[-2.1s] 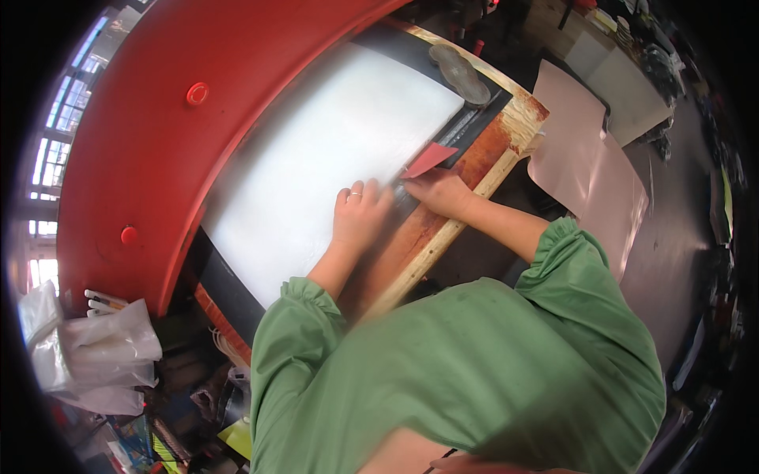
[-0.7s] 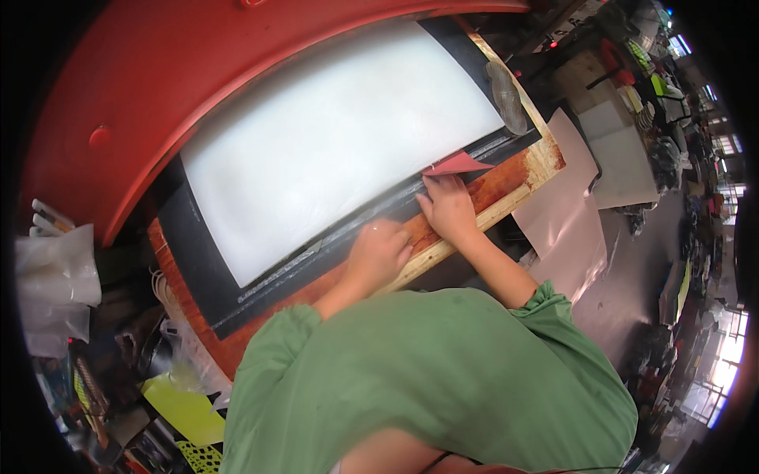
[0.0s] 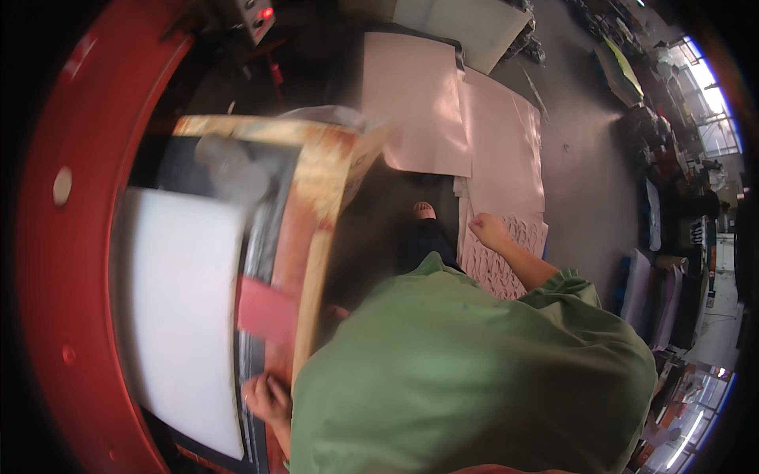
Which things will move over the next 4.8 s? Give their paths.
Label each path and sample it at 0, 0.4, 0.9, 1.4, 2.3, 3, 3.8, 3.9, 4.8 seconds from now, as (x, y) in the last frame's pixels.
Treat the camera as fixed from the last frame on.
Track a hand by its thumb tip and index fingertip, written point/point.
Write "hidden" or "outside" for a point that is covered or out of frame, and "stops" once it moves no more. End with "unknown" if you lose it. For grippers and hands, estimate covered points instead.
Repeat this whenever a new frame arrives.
glossy pale pink sheet: (412, 104) (412, 104) (413, 103) (450, 75) (471, 114) (193, 298) (269, 345) (265, 347) (223, 356)
left hand: (265, 379)/(261, 376) (397, 188)/(389, 182) (375, 161)/(372, 169) (464, 123)/(461, 126) (423, 268)/(416, 269) (428, 399)/(415, 387) (383, 470)/(361, 454) (374, 468)/(353, 458) (190, 445)/(184, 436)
right hand: (466, 224)/(470, 225) (466, 181)/(468, 185) (534, 238)/(537, 243) (433, 79)/(443, 71) (458, 110)/(462, 119) (377, 456)/(368, 451) (301, 165)/(296, 153) (312, 168)/(303, 157) (148, 208)/(148, 176)

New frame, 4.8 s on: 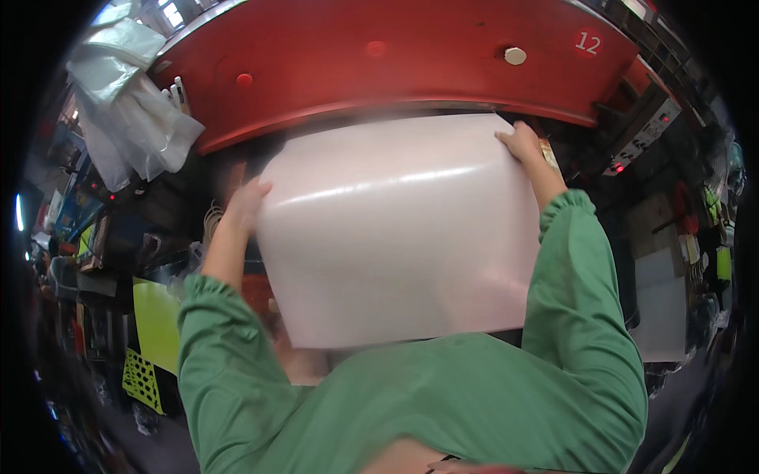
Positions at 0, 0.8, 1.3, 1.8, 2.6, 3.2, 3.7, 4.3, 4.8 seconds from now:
glossy pale pink sheet: (397, 225) (382, 203) (402, 177) (404, 176) (391, 179) (389, 181) (388, 187) (394, 188) (396, 188)
left hand: (269, 185)/(271, 177) (291, 248)/(274, 230) (296, 207)/(287, 195) (295, 208)/(288, 196) (295, 232)/(287, 193) (294, 208)/(286, 182) (294, 218)/(290, 193) (293, 220)/(286, 197) (288, 218)/(276, 197)
right hand: (497, 137)/(515, 129) (525, 233)/(541, 222) (511, 190)/(515, 181) (483, 195)/(495, 183) (496, 179)/(526, 186) (497, 178)/(526, 191) (504, 187)/(533, 198) (531, 191)/(552, 186) (511, 186)/(528, 185)

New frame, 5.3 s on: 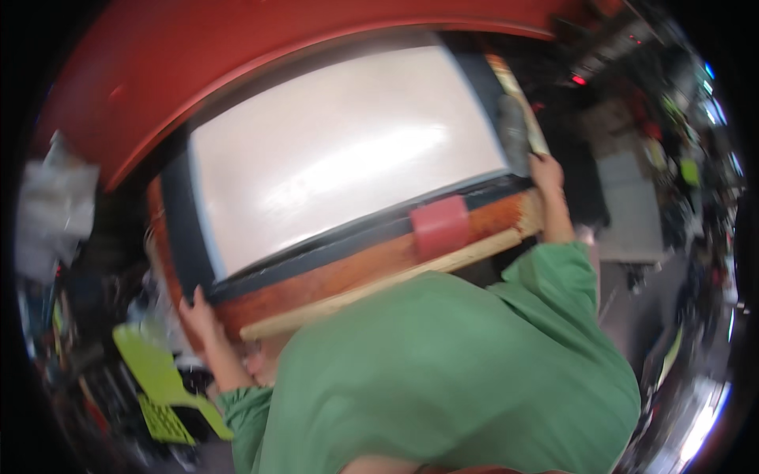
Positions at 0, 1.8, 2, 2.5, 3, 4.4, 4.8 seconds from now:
glossy pale pink sheet: (344, 156) (344, 156) (344, 156) (344, 156) (333, 147) (341, 149) (337, 138)
large black mat: (362, 239) (358, 230) (353, 225) (359, 210) (357, 207) (366, 229) (359, 219)
white cutting board: (344, 159) (344, 159) (344, 159) (344, 159) (333, 151) (341, 152) (336, 143)
small red flap: (440, 226) (440, 226) (440, 226) (440, 226) (436, 220) (438, 208) (436, 203)
left hand: (195, 285)/(191, 288) (173, 277)/(174, 276) (177, 282)/(175, 275) (207, 258)/(219, 266) (208, 261)/(221, 274) (214, 291)/(217, 312) (220, 282)/(217, 293)
right hand: (532, 155)/(539, 156) (536, 135)/(548, 136) (541, 142)/(539, 147) (525, 159)/(526, 174) (532, 150)/(535, 165) (533, 174)/(534, 190) (499, 129)/(524, 118)

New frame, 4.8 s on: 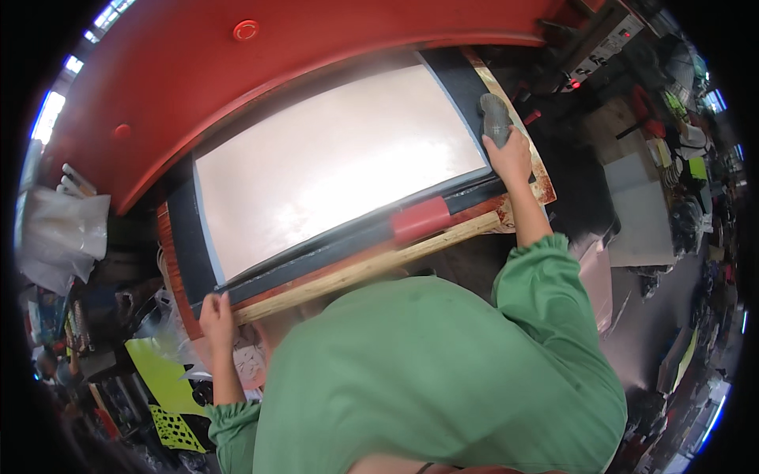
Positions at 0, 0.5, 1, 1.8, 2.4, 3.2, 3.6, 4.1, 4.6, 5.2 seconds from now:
glossy pale pink sheet: (338, 166) (338, 166) (338, 166) (338, 166) (338, 166) (293, 115) (293, 119) (292, 125) (292, 132) (300, 166)
grey metal cutting die: (497, 128) (495, 107) (248, 199) (228, 214) (209, 157) (209, 157) (209, 157) (209, 157) (209, 157) (234, 200)
wooden sliding tray with handle bar: (374, 261) (374, 261) (374, 261) (374, 261) (360, 268) (344, 155) (320, 145) (309, 146) (311, 210) (322, 275)
large black mat: (362, 237) (359, 242) (359, 242) (359, 242) (359, 242) (325, 141) (304, 139) (291, 138) (304, 188) (315, 254)
white cutting board: (338, 169) (338, 169) (338, 169) (338, 169) (338, 169) (294, 123) (294, 128) (295, 134) (295, 141) (302, 171)
small red flap: (421, 219) (421, 219) (421, 219) (421, 219) (421, 219) (371, 108) (363, 88) (374, 89) (379, 146) (408, 216)
left hand: (224, 296)/(221, 306) (254, 272)/(236, 255) (249, 272)/(239, 262) (254, 272)/(241, 271) (261, 292)/(245, 282) (246, 203)/(228, 193) (241, 182)/(222, 173) (241, 181)/(225, 174) (243, 224)/(226, 213) (263, 279)/(240, 255)
right hand: (488, 140)/(514, 127) (485, 125)/(510, 105) (268, 220)/(268, 172) (227, 227)/(225, 197) (284, 244)/(285, 219) (389, 28)/(398, 37) (384, 58)/(395, 57) (336, 119)/(348, 113) (269, 163)/(280, 145) (231, 205)/(234, 171)

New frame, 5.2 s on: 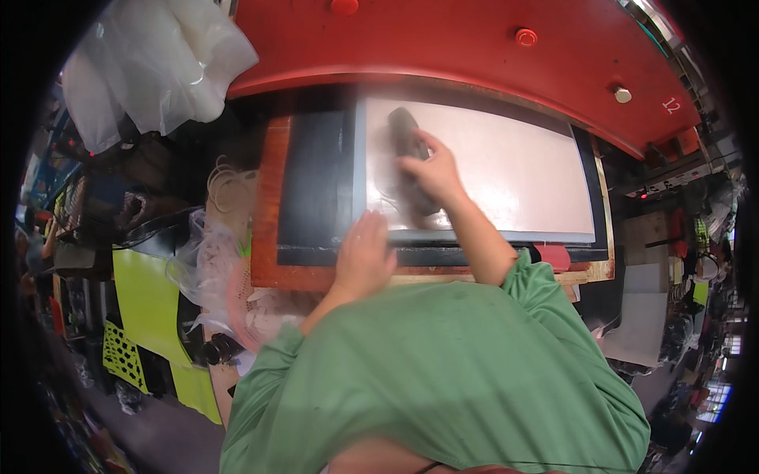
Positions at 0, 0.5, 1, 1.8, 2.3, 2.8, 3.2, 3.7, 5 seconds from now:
glossy pale pink sheet: (486, 168) (486, 168) (486, 168) (491, 136) (466, 112) (469, 117) (471, 121) (474, 127) (488, 168)
grey metal cutting die: (413, 160) (438, 159) (440, 150) (460, 100) (460, 100) (460, 100) (460, 100) (460, 100) (482, 157)
wooden sliding tray with handle bar: (439, 275) (439, 275) (439, 275) (446, 220) (469, 165) (475, 144) (473, 143) (463, 189) (462, 264)
large black mat: (439, 256) (439, 256) (439, 256) (450, 195) (459, 143) (466, 125) (468, 126) (449, 165) (466, 242)
white cutting board: (483, 173) (483, 173) (483, 173) (487, 141) (465, 122) (468, 127) (470, 131) (472, 136) (487, 174)
small red flap: (551, 257) (551, 257) (551, 257) (548, 196) (540, 150) (541, 131) (538, 134) (547, 173) (555, 245)
left hand: (391, 251)/(383, 216) (388, 244)/(382, 211) (387, 236)/(379, 204) (394, 211)/(393, 187) (404, 170)/(396, 151) (394, 146)/(387, 125) (398, 147)/(391, 127) (410, 189)/(398, 174) (415, 238)/(420, 212)
right hand: (400, 162)/(412, 132) (432, 173)/(438, 144) (428, 168)/(438, 139) (472, 197)/(480, 189) (565, 106)/(564, 114) (514, 137)/(522, 137) (501, 151)/(510, 147) (469, 134)/(482, 116) (479, 178)/(493, 155)

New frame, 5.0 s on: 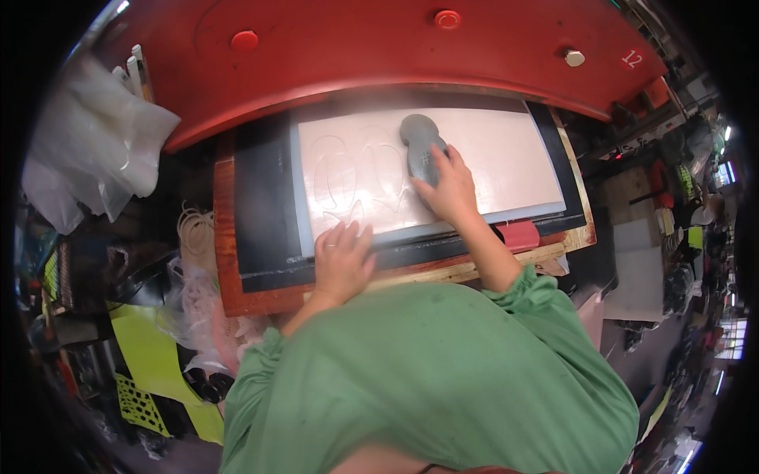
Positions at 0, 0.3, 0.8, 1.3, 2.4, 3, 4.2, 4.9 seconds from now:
glossy pale pink sheet: (433, 169) (433, 158) (414, 118) hidden (437, 168) (437, 168) (434, 120) hidden
grey metal cutting die: (425, 159) (424, 150) (424, 150) hidden (419, 144) (458, 160) (452, 108) hidden
wooden sliding tray with handle bar: (421, 274) (413, 256) (418, 171) (417, 151) (423, 252) (423, 252) (419, 182) (419, 146)
large black mat: (421, 251) (413, 233) (408, 150) (406, 133) (424, 225) (424, 225) (411, 161) (413, 128)
white cutting board: (433, 175) (433, 164) (412, 129) (404, 114) (437, 174) (437, 174) (434, 130) hidden
small red flap: (518, 236) (515, 220) (502, 126) (492, 130) (541, 227) (541, 227) (541, 146) (519, 113)
left hand: (370, 256)/(368, 230) (358, 247)/(356, 229) (358, 180)/(351, 175) (353, 157)/(345, 153) (388, 226)/(380, 197) (401, 256)/(401, 218) (393, 205)/(384, 181) (383, 161)/(371, 144)
right hand: (424, 181)/(436, 154) (450, 231)/(456, 227) (541, 76)/(537, 81) (472, 131)/(477, 127) (425, 161)/(442, 134) (448, 171)/(460, 142) (442, 153)/(447, 151) (443, 143)/(451, 136)

